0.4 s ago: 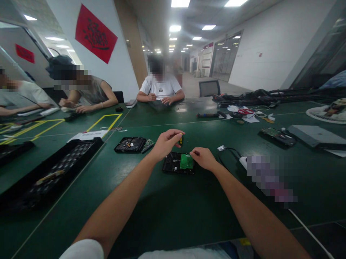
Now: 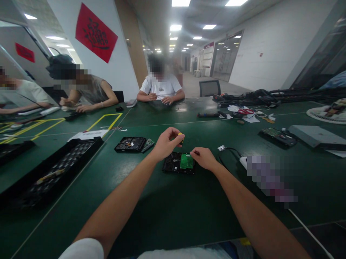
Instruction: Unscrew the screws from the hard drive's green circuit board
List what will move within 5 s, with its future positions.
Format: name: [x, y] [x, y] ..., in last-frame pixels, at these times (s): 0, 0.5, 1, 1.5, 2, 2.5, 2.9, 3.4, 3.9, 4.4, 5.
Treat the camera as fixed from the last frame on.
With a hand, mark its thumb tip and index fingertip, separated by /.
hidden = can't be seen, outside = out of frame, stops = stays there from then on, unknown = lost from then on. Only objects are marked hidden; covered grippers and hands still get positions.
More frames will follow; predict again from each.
left hand: [184, 136]/[181, 135] [180, 132]/[183, 135] [182, 134]/[184, 131] [182, 135]/[179, 135] [179, 132]/[184, 131] [181, 133]/[183, 132] [183, 136]/[180, 134] [183, 136]/[181, 135] [180, 132]/[182, 134] stops

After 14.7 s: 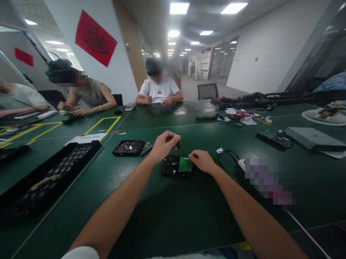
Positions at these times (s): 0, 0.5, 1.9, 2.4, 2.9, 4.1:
right hand: [190, 155]/[192, 159] [191, 153]/[193, 160] [199, 148]/[196, 155] [200, 149]/[195, 152] [198, 143]/[197, 145] [205, 150]/[200, 145]

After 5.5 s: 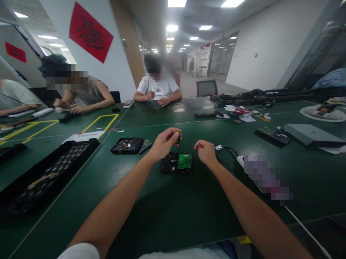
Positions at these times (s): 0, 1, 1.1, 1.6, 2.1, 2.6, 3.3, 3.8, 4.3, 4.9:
right hand: [201, 149]/[195, 149] [201, 148]/[195, 149] [201, 149]/[195, 149] [201, 149]/[195, 149] [201, 151]/[194, 149] [201, 151]/[194, 149] [200, 151]/[194, 149] [196, 151]/[190, 150] [190, 152]/[188, 153] [190, 154]/[188, 154]

